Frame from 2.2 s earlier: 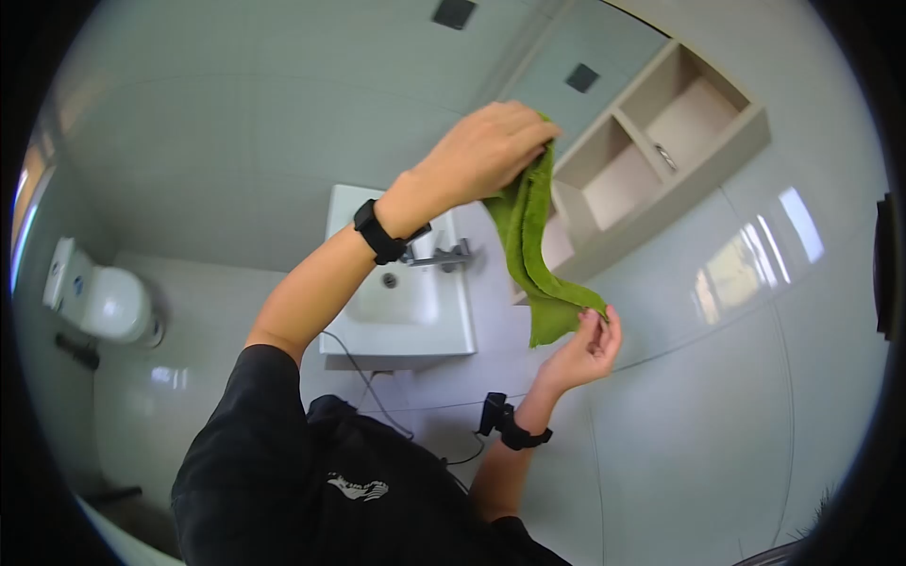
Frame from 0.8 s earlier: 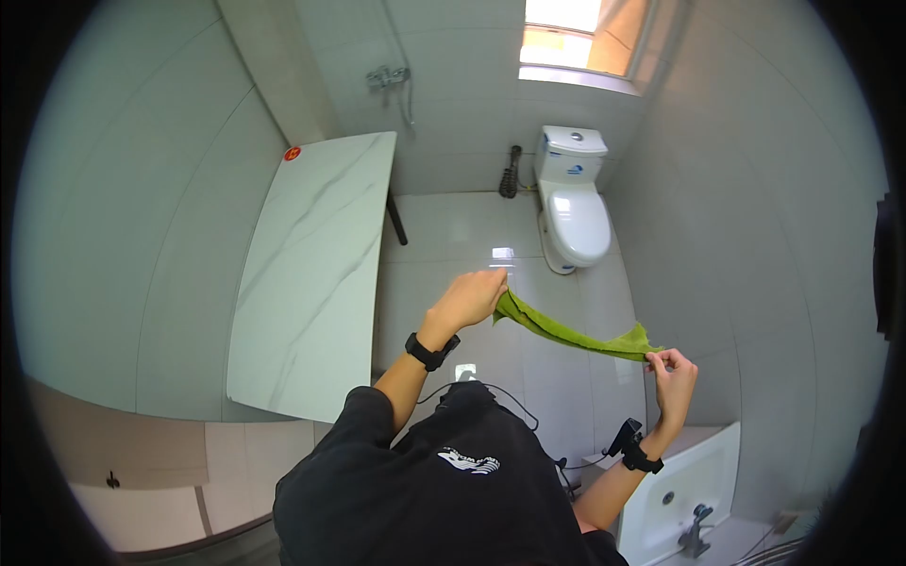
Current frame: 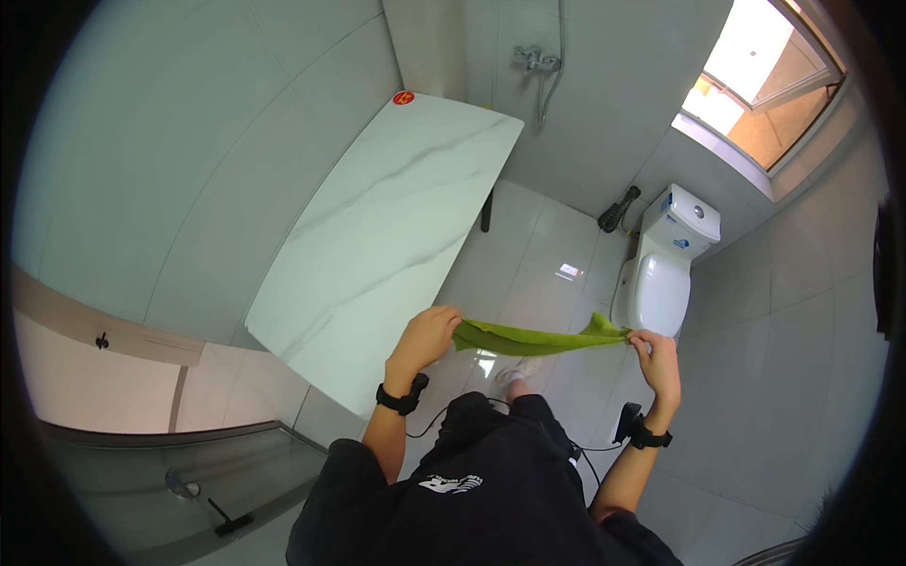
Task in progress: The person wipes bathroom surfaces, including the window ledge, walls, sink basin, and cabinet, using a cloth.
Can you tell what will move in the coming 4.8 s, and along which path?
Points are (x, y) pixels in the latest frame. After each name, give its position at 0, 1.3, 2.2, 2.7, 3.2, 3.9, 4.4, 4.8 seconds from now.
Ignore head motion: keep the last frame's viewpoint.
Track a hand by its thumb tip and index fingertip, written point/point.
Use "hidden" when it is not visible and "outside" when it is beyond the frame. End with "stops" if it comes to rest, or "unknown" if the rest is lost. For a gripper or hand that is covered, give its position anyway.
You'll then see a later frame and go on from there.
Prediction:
green cleaning cloth: (538, 341) (712, 153) (697, 94) (723, 102) (726, 97) (686, 92) (682, 88) (693, 97)
left hand: (456, 320)/(458, 317) (670, 116)/(666, 116) (656, 65)/(658, 67) (691, 79)/(691, 80) (705, 77)/(706, 77) (676, 87)/(668, 74) (675, 90)/(670, 77) (688, 100)/(685, 90)
right hand: (634, 339)/(632, 335) (755, 188)/(753, 186) (738, 125)/(739, 126) (754, 125)/(752, 123) (747, 118)/(745, 115) (689, 95)/(698, 92) (684, 89)/(683, 79) (696, 97)/(695, 88)

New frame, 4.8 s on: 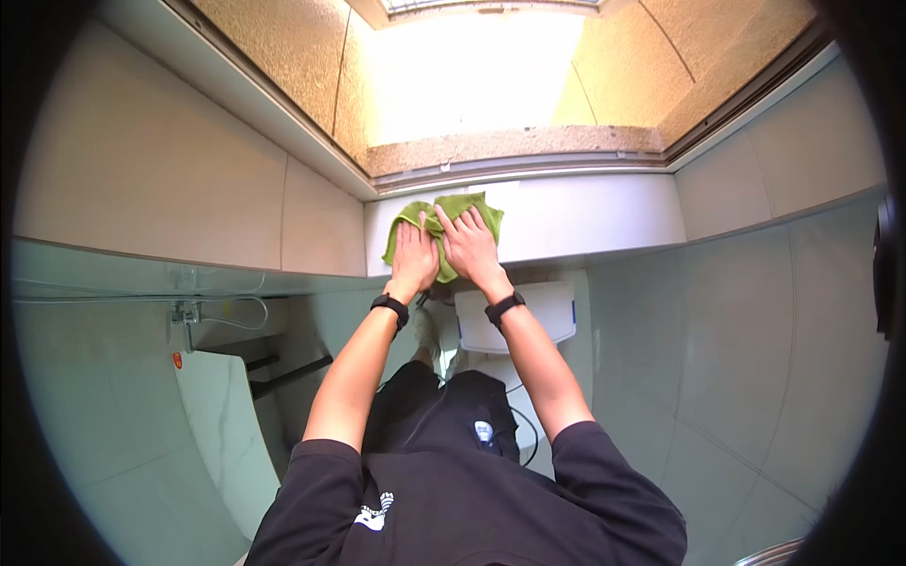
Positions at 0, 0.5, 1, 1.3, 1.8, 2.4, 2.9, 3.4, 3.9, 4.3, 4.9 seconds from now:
green cleaning cloth: (442, 231) (557, 225) (637, 205) (644, 194) (628, 200) (444, 239) (458, 261) (621, 236) (641, 228) (631, 233) (474, 258)
left hand: (434, 243)/(421, 214) (547, 245)/(541, 210) (629, 223)/(630, 192) (640, 210)/(640, 181) (621, 216)/(623, 188) (428, 245)/(415, 212) (450, 289)/(444, 254) (599, 256)/(614, 229) (626, 250)/(631, 229) (614, 253)/(624, 232) (461, 269)/(444, 237)
right hand: (447, 234)/(438, 205) (564, 225)/(571, 190) (647, 202)/(665, 176) (653, 191)/(670, 167) (628, 197)/(651, 177) (458, 236)/(473, 202) (472, 275)/(465, 242) (630, 235)/(646, 207) (656, 216)/(676, 198) (644, 228)/(666, 211) (495, 257)/(500, 220)

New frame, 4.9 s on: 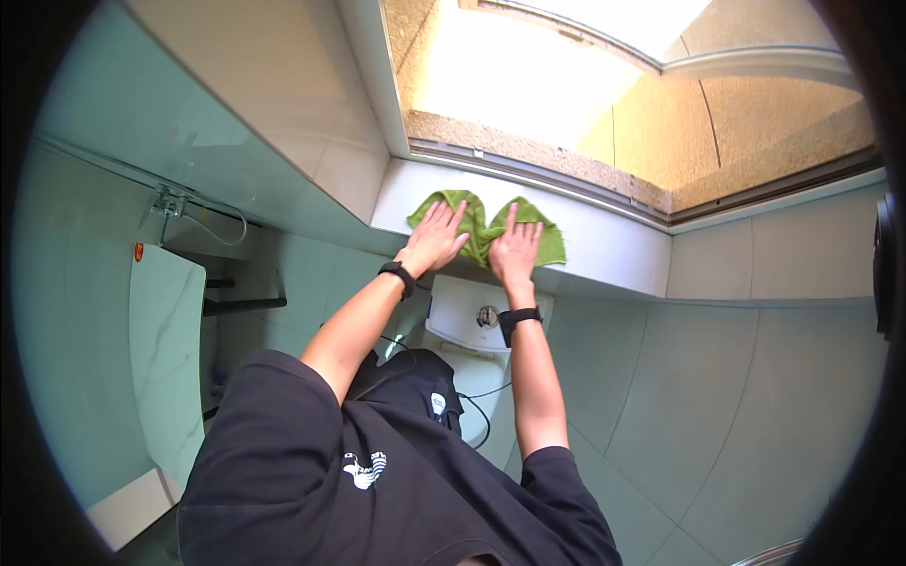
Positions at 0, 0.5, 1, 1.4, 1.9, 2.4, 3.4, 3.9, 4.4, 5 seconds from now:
green cleaning cloth: (481, 231) (453, 230) (322, 60) (289, 94) (346, 214) (352, 203) hidden (127, 7) (296, 199) (112, 96)
left hand: (466, 237)/(461, 202) (394, 219)/(403, 200) (239, 62)/(183, 45) (245, 89)/(177, 68) (338, 206)/(307, 182) (341, 195)/(333, 182) unknown
right hand: (500, 237)/(516, 205) (468, 223)/(480, 189) (418, 3)/outside (346, 44)/outside (353, 185)/(376, 149) (360, 179)/(382, 154) unknown

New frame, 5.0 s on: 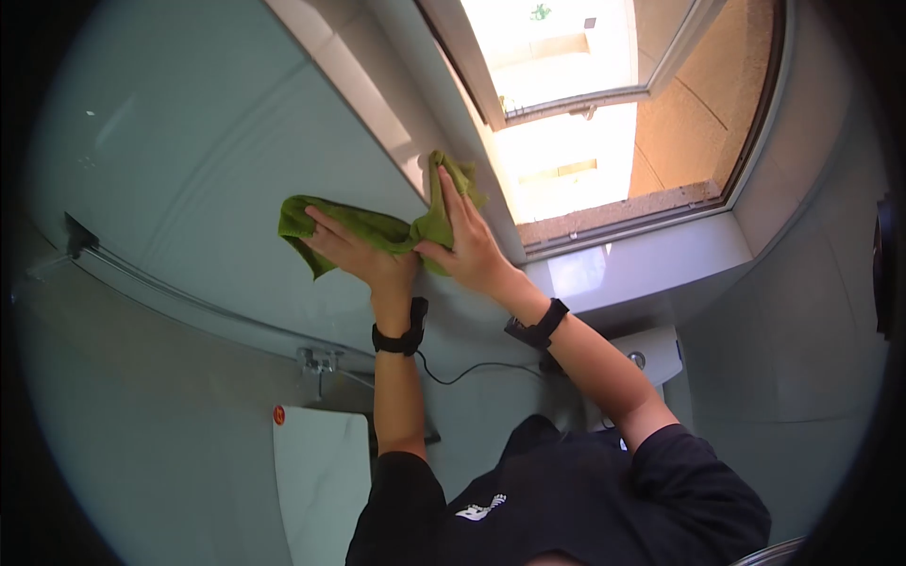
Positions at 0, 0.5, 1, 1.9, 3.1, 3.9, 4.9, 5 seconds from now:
green cleaning cloth: (401, 231) (450, 281) (453, 333) (51, 259) (158, 378) outside outside outside
left hand: (410, 209)/(304, 211) (459, 272)/(409, 265) (435, 342)/(425, 322) unknown
right hand: (414, 247)/(445, 167) (471, 287)/(484, 237) (480, 338)/(499, 293) unknown

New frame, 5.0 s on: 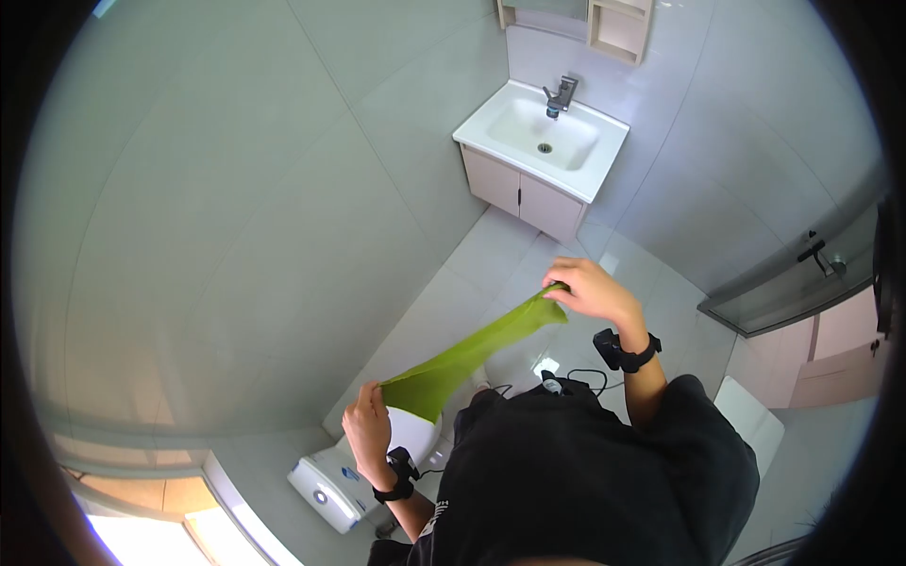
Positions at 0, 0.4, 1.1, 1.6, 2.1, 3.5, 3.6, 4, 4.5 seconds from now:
green cleaning cloth: (469, 354) (416, 244) (480, 168) (580, 141) (577, 132) (599, 105) (597, 105) (596, 110) (572, 130)
left hand: (376, 390)/(378, 387) (334, 287)/(339, 280) (409, 177)/(407, 177) (506, 131)/(509, 132) (536, 114)/(536, 116) (604, 114)/(600, 104) (603, 113)/(599, 105) (602, 116)/(598, 105) (580, 140)/(576, 128)
right hand: (549, 296)/(550, 288) (488, 224)/(489, 218) (541, 163)/(543, 164) (640, 147)/(639, 146) (622, 148)/(620, 148) (604, 107)/(603, 98) (603, 107)/(602, 98) (602, 110)/(601, 103) (580, 130)/(584, 121)

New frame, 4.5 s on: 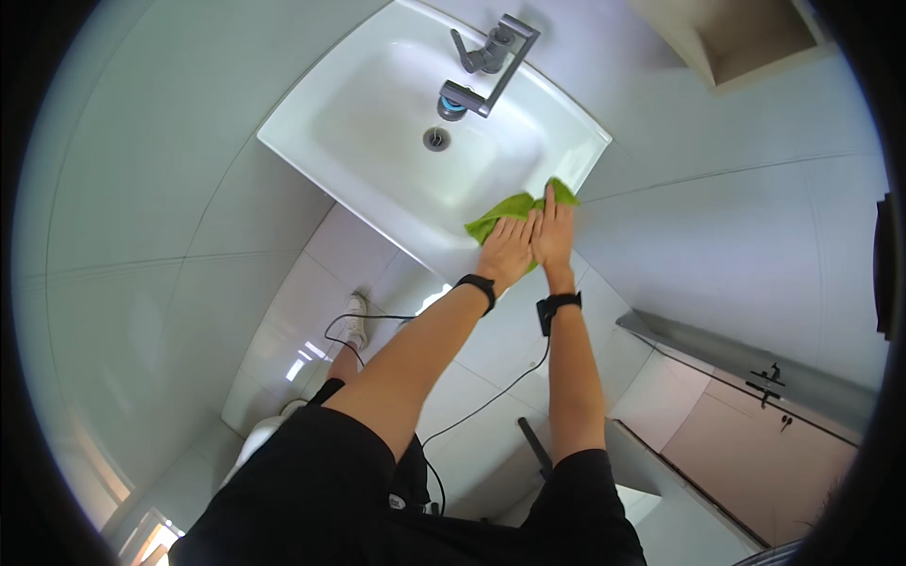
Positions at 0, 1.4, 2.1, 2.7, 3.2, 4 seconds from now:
green cleaning cloth: (522, 211) (270, 114) (412, 225) (633, 397) (706, 461) (841, 324)
left hand: (531, 247)/(531, 213) (262, 118)/(261, 93) (399, 246)/(397, 208) (583, 406)/(595, 385) (725, 438)/(731, 423) (846, 284)/(845, 275)
right hand: (537, 212)/(551, 186) (260, 148)/(264, 115) (418, 259)/(420, 218) (640, 429)/(651, 414) (706, 476)/(713, 468) (851, 346)/(850, 335)

